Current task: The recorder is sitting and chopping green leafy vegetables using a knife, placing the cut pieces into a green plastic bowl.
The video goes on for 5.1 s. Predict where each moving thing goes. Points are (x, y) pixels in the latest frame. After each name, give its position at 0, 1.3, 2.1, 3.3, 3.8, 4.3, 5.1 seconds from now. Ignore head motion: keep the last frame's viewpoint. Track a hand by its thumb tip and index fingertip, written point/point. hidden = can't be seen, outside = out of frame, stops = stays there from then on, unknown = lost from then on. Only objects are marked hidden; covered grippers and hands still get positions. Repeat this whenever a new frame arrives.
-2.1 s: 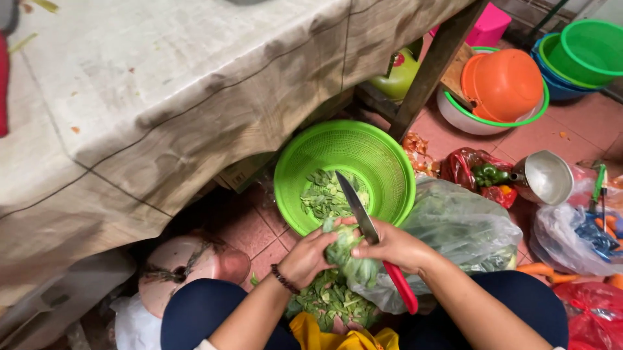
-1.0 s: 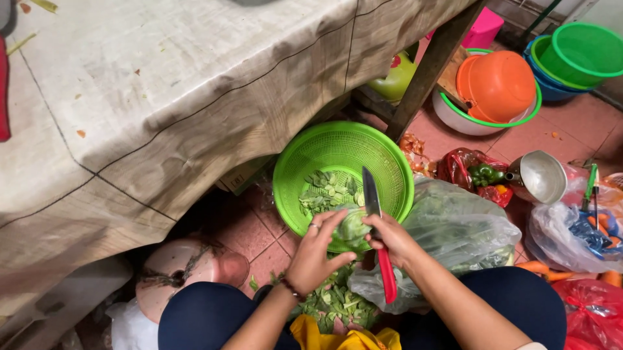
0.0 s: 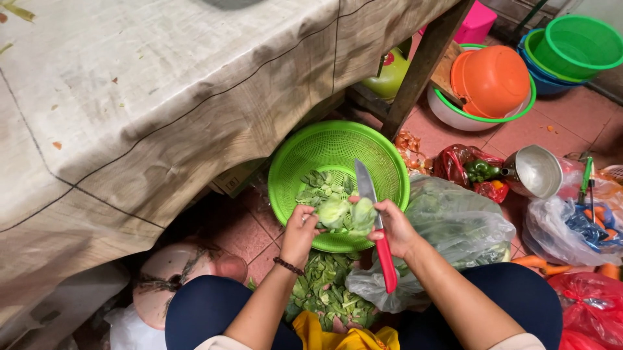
red-handled kitchen knife: (377, 226) (411, 206) (443, 208) (354, 257) (334, 277) (333, 279) (350, 257)
leafy green vegetable sprig: hidden hidden hidden (334, 267) (325, 274) (329, 285) (325, 284)
clear plastic bag of greens: (451, 231) (454, 232) (451, 236) (436, 237) stops
left hand: (318, 217)/(317, 212) (354, 287)/(350, 285) (402, 273)/(408, 247) (336, 272)/(341, 260) (329, 278)/(331, 273) (342, 291)/(345, 279) (314, 262)/(340, 265)
right hand: (374, 202)/(351, 201) (398, 187)/(387, 183) (425, 195)/(416, 187) (351, 249)/(341, 245) (332, 277)/(327, 261) (332, 276)/(335, 272) (340, 257)/(352, 250)

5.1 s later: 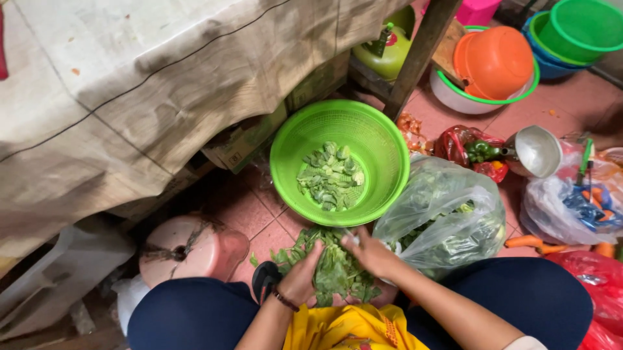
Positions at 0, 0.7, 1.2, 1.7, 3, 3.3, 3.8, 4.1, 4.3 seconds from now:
red-handled kitchen knife: (354, 240) (369, 233) (358, 238) (364, 226) (369, 230) (351, 240) (370, 231) stops
leafy green vegetable sprig: (329, 264) (317, 258) (335, 267) (339, 253) (337, 245) (330, 242) (328, 251) (337, 257) (341, 256)
left hand: (319, 242)/(344, 247) (308, 233)/(323, 243) (326, 238)/(357, 255) (330, 243)/(334, 239) (324, 235)/(331, 227) (318, 235)/(321, 227) (328, 239)/(342, 238) (328, 232)/(350, 240) (340, 245)/(353, 237)
right hand: (344, 239)/(356, 234) (351, 251)/(354, 241) (338, 248)/(343, 253) (345, 235)/(352, 230) (346, 238)/(347, 223) (342, 250)/(340, 237) (348, 244)/(351, 228) (342, 237)/(344, 239) (345, 232)/(347, 235)

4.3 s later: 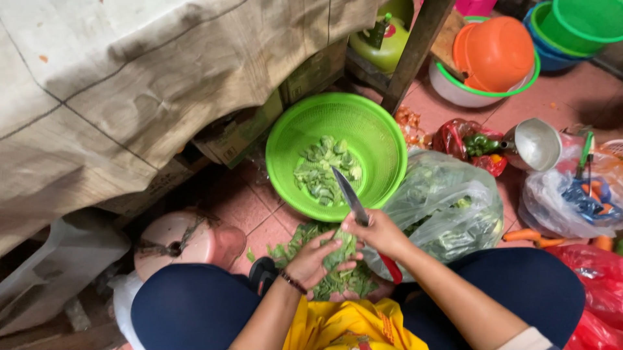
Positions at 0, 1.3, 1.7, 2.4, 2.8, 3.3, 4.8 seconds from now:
red-handled kitchen knife: (365, 224) (389, 218) (381, 224) (389, 238) (394, 234) (413, 226) (465, 213)
leafy green vegetable sprig: (340, 250) (319, 176) hidden hidden hidden hidden hidden
pile of leaf trimmings: (326, 265) (326, 265) (326, 250) (327, 253) (327, 248) (333, 255) (327, 257)
left hand: (339, 240)/(352, 231) (296, 162)/(301, 164) (347, 272)/(351, 268) (328, 285)/(339, 279) (338, 261)/(346, 257) (307, 249)/(307, 245) (418, 234)/(417, 224)
right hand: (344, 226)/(346, 229) (369, 225)/(362, 219) (372, 232)/(367, 236) (390, 244)/(387, 238) (391, 242)/(390, 238) (412, 236)/(411, 229) (462, 218)/(457, 209)

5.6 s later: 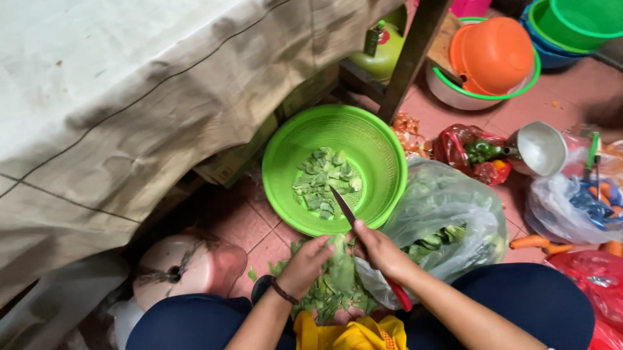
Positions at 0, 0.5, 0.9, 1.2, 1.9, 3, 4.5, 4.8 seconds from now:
red-handled kitchen knife: (368, 245) (332, 244) (325, 254) (332, 252) (465, 238) (374, 233) (350, 247) (408, 292)
leafy green vegetable sprig: (340, 264) (318, 251) (320, 255) (332, 288) hidden hidden hidden hidden
leafy green vegetable sprig: hidden hidden hidden hidden hidden (349, 261) (362, 295) (316, 246)
clear plastic bag of greens: (444, 227) (444, 227) (444, 227) (444, 227) (431, 229) (433, 233) stops
left hand: (336, 249)/(345, 235) (322, 248)/(329, 243) (323, 255)/(331, 251) (336, 266)/(338, 263) (308, 179)/(290, 177) (345, 248)/(358, 243) (357, 298)/(346, 284) (308, 229)/(333, 242)
right hand: (355, 223)/(350, 247) (331, 235)/(319, 232) (322, 252)/(320, 241) (324, 253)/(333, 249) (436, 231)/(440, 230) (352, 246)/(355, 245) (350, 242)/(352, 247) (352, 305)/(359, 276)

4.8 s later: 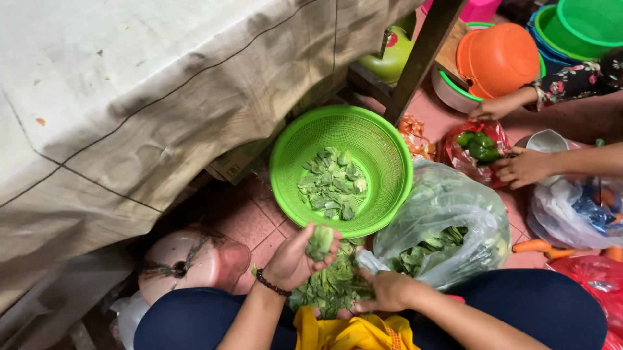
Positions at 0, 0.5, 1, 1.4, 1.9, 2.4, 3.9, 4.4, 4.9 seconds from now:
red-handled kitchen knife: (409, 289) (450, 250) (451, 226) (397, 221) (346, 235) (343, 236) (450, 256) (454, 234) (424, 221)
leafy green vegetable sprig: hidden hidden (409, 248) (348, 230) (333, 234) (331, 235) (320, 208) hidden hidden
left hand: (312, 224)/(337, 238) (288, 191)/(299, 192) (342, 230)/(351, 223) (341, 229)/(351, 220) (342, 240)/(342, 231) (336, 238)/(338, 234) (301, 191)/(337, 194) (312, 193)/(337, 197) (277, 200)/(302, 192)
right hand: (353, 300)/(361, 273) (421, 242)/(425, 239) (424, 231)/(421, 245) (384, 219)/(364, 229) (346, 236)/(335, 218) (343, 235)/(332, 221) (418, 249)/(421, 251) (430, 213)/(431, 212) (429, 220)/(431, 219)

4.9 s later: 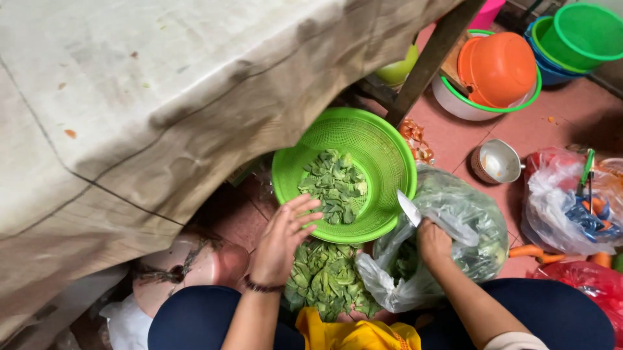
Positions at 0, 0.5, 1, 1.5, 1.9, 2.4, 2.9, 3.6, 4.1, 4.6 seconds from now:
red-handled kitchen knife: (422, 226) (426, 226) (350, 214) (330, 237) (319, 230) (338, 254) (332, 237) (378, 256) (402, 223) (433, 231)
leafy green vegetable sprig: hidden (401, 247) (316, 231) (319, 232) (313, 246) (274, 245) (300, 241) (352, 246) (315, 243) hidden
left hand: (284, 206)/(309, 197) (333, 247)/(338, 240) (327, 234)/(319, 221) (324, 240)/(317, 239) (325, 249)/(316, 247) (261, 227)/(279, 226) (289, 251)/(292, 225) (327, 237)/(332, 235) (315, 242)/(328, 244) (234, 247)/(225, 236)
right hand: (428, 224)/(430, 224) (407, 245)/(411, 229) (350, 211)/(341, 209) (322, 236)/(318, 218) (314, 230)/(326, 226) (318, 261)/(322, 238) (308, 235)/(299, 225) (362, 240)/(353, 236) (395, 196)/(379, 186) (410, 217)/(404, 202)

